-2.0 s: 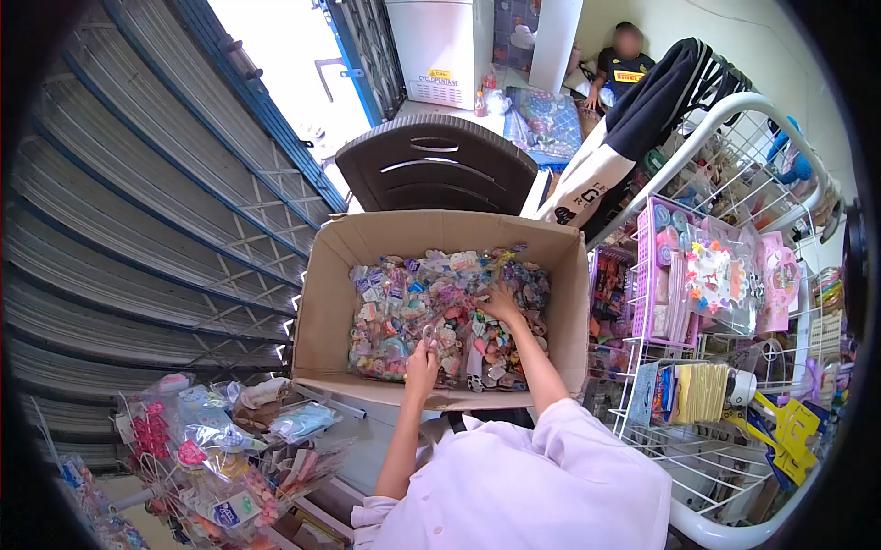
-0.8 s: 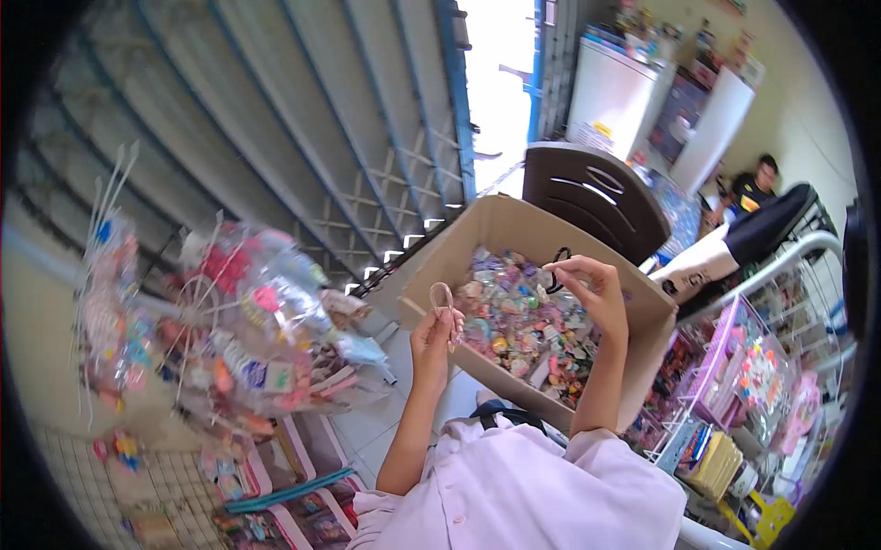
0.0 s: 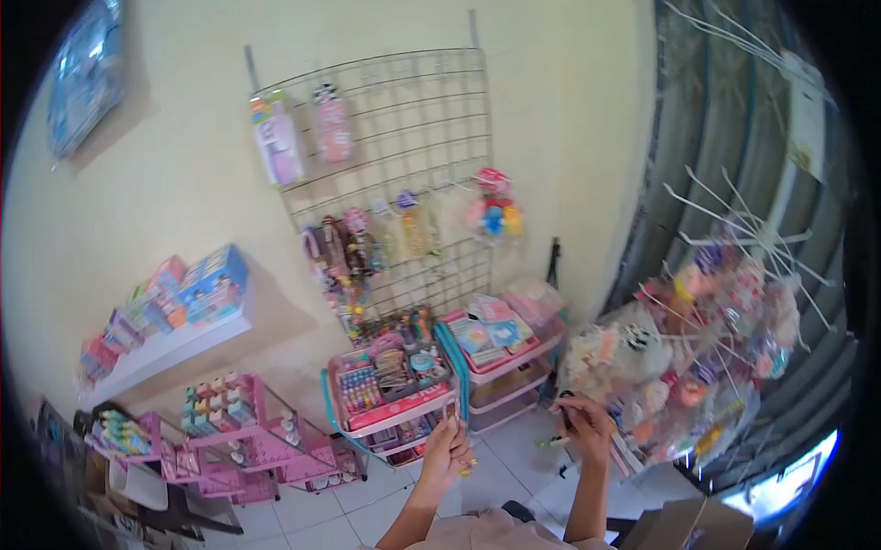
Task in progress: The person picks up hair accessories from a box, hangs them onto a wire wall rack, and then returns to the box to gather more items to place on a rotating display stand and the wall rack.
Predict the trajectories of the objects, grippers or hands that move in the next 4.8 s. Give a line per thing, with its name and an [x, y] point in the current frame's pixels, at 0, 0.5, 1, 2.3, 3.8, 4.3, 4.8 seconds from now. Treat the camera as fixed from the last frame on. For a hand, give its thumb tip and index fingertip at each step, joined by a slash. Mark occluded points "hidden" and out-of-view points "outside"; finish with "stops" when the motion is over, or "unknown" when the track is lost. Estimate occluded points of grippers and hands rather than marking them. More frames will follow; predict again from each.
beige hair tie with yellow bead: [456, 423] [354, 390] [331, 269] [333, 260] hidden hidden hidden
black hair tie with green bead: [563, 417] [403, 311] [334, 244] hidden hidden hidden hidden
left hand: [449, 421]/[463, 428] [349, 388]/[362, 393] [320, 273]/[340, 277] [343, 274]/[330, 269] [608, 527]/[620, 512] outside/[687, 548] outside
right hand: [572, 410]/[563, 400] [407, 301]/[398, 291] [337, 237]/[334, 242] [389, 277]/[389, 269] outside outside outside

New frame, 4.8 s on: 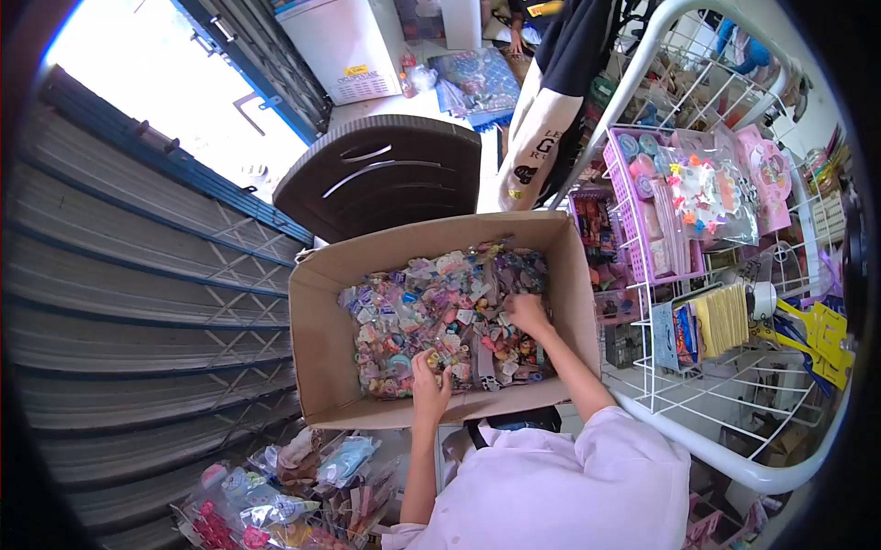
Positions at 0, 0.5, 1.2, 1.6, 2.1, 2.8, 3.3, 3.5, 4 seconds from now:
teal hair tie: hidden hidden [510, 297] [381, 364] outside outside hidden hidden hidden
pink hair tie: hidden hidden [438, 379] [383, 451] outside outside hidden hidden hidden
left hand: [448, 370]/[431, 351] [449, 369]/[443, 372] [445, 379]/[433, 379] [391, 466]/[387, 465] outside outside unknown
right hand: [508, 312]/[509, 307] [493, 327]/[505, 324] [501, 301]/[508, 302] [399, 398]/[393, 394] outside outside unknown

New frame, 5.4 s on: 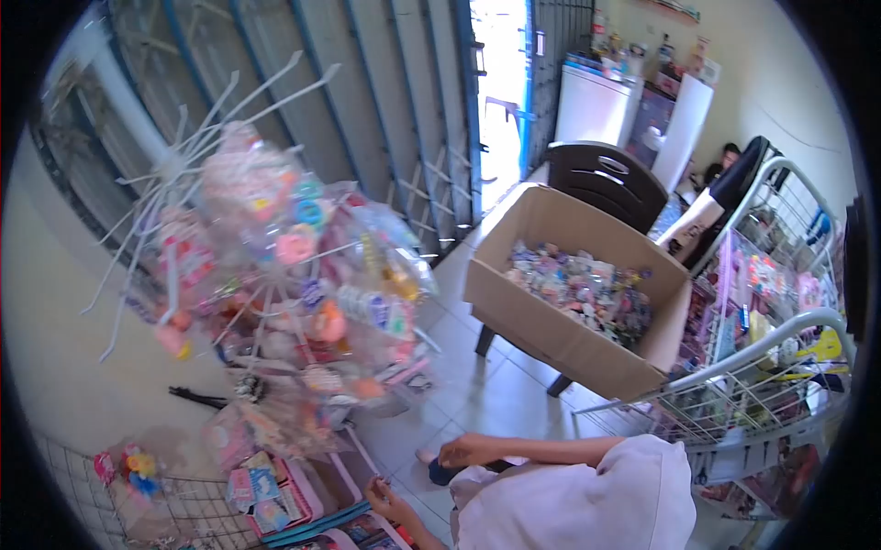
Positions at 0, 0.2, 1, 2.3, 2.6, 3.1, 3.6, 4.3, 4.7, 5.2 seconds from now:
dark blue bead packet with purple tag: hidden hidden hidden [570, 289] [541, 275] [541, 266] [543, 262] [357, 503] outside outside
clear packet of pale blue accessories: hidden hidden hidden hidden hidden [546, 312] [549, 301] [437, 457] outside outside
left hand: [380, 483]/[377, 478] [445, 454]/[434, 447] [577, 260]/[570, 245] [581, 285]/[577, 283] [562, 271]/[551, 269] [560, 266]/[551, 261] [559, 268]/[548, 260] [427, 526]/[378, 513] outside outside
right hand: [448, 466]/[441, 461] [521, 356]/[522, 336] [633, 296]/[643, 289] [611, 282]/[611, 286] [570, 288]/[571, 287] [551, 294]/[552, 299] [557, 284]/[554, 287] [455, 437]/[429, 435] outside outside

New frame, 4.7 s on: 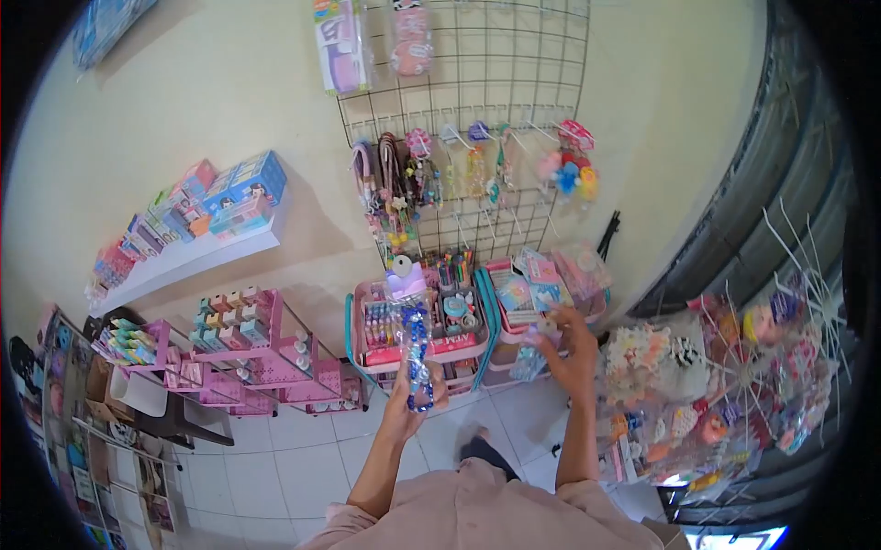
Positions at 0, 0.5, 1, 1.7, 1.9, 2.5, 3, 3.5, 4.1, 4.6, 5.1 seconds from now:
dark blue bead packet with purple tag: [414, 338] [466, 235] [463, 218] [472, 223] [484, 214] [499, 191] [494, 187] [476, 163] [476, 163] hidden hidden
clear packet of pale blue accessories: [533, 351] [509, 216] [507, 164] [479, 154] [479, 154] [479, 154] [479, 154] hidden hidden hidden hidden
left hand: [399, 378]/[424, 351] [454, 267]/[448, 237] [451, 239]/[447, 213] [454, 245]/[454, 219] [472, 243]/[470, 217] [483, 241]/[483, 221] [481, 248]/[480, 231] [464, 265]/[461, 250] [489, 386]/[491, 369] [540, 501]/[560, 489] outside
right hand: [538, 340]/[551, 309] [504, 184]/[521, 171] [504, 154]/[503, 143] [492, 174]/[491, 169] [497, 181]/[488, 185] [507, 155]/[498, 162] [503, 157]/[498, 164] [491, 165]/[494, 166] [556, 528]/[564, 529] outside outside

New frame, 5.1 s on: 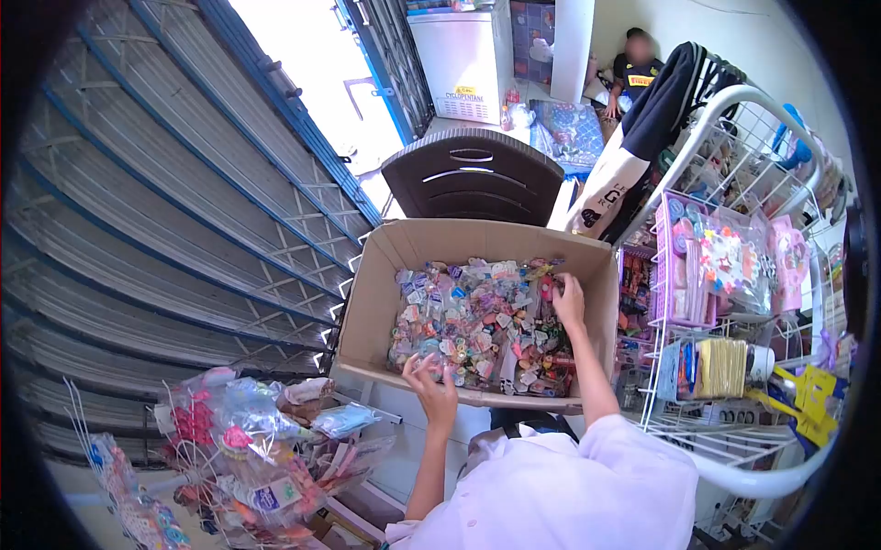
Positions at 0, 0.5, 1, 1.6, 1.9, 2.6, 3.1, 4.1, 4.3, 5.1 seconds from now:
yellow bead packet with purple tag: [545, 267] [542, 267] [516, 276] [458, 326] [453, 345] [450, 351] [409, 376] [344, 518] [343, 516] [347, 548]
hair tie packet with polka-dot card: hidden hidden hidden hidden hidden hidden [446, 279] outside outside [178, 541]
left hand: [446, 371]/[430, 355] [452, 350]/[449, 341] [460, 342]/[438, 329] [466, 338]/[444, 328] [454, 347]/[446, 347] [450, 353]/[443, 352] [402, 382]/[400, 380] [344, 527]/[341, 525] [344, 526]/[342, 524] outside
right hand: [556, 288]/[562, 276] [539, 263]/[558, 261] [498, 288]/[501, 282] [455, 321]/[453, 319] [436, 290]/[431, 295] [459, 352]/[457, 335] [460, 274]/[429, 285] outside/[168, 547] outside [161, 536]/[165, 536]

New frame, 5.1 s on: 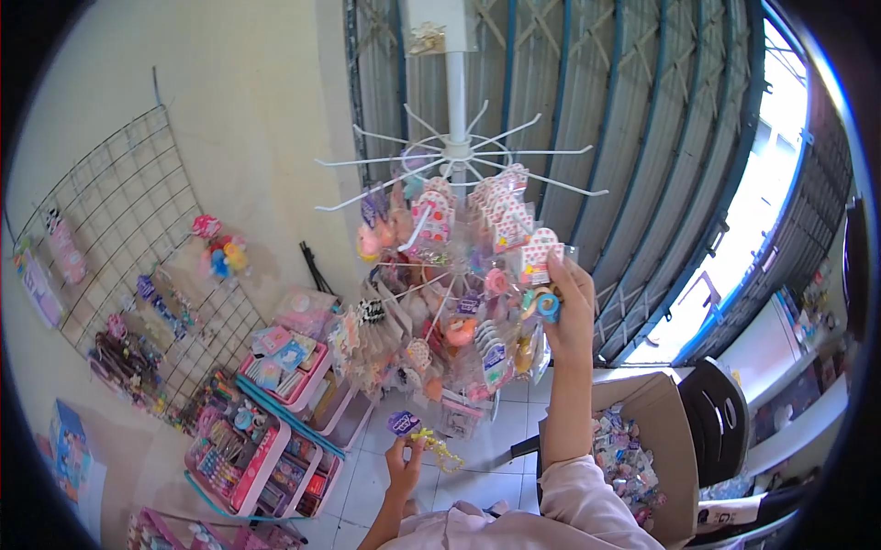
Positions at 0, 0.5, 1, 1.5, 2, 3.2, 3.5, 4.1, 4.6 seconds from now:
yellow bead packet with purple tag: [424, 437] [401, 438] [282, 450] [201, 382] [169, 315] hidden hidden hidden hidden
hair tie packet with polka-dot card: [541, 279] [534, 259] [534, 259] [534, 259] [534, 259] [534, 259] [534, 259] hidden hidden
left hand: [422, 440]/[419, 438] [399, 442]/[396, 440] [289, 455]/[288, 453] [225, 407]/[216, 401] [189, 343]/[185, 338] [375, 453]/[379, 452] [461, 509]/[465, 503] [612, 461]/[616, 452] [605, 455]/[612, 450]
right hand: [555, 260]/[535, 259] [573, 272]/[581, 270] [268, 430]/[264, 423] [185, 357]/[187, 369] [155, 289]/[155, 300] [533, 535]/[562, 529] outside [577, 544]/outside [570, 478]/[579, 472]

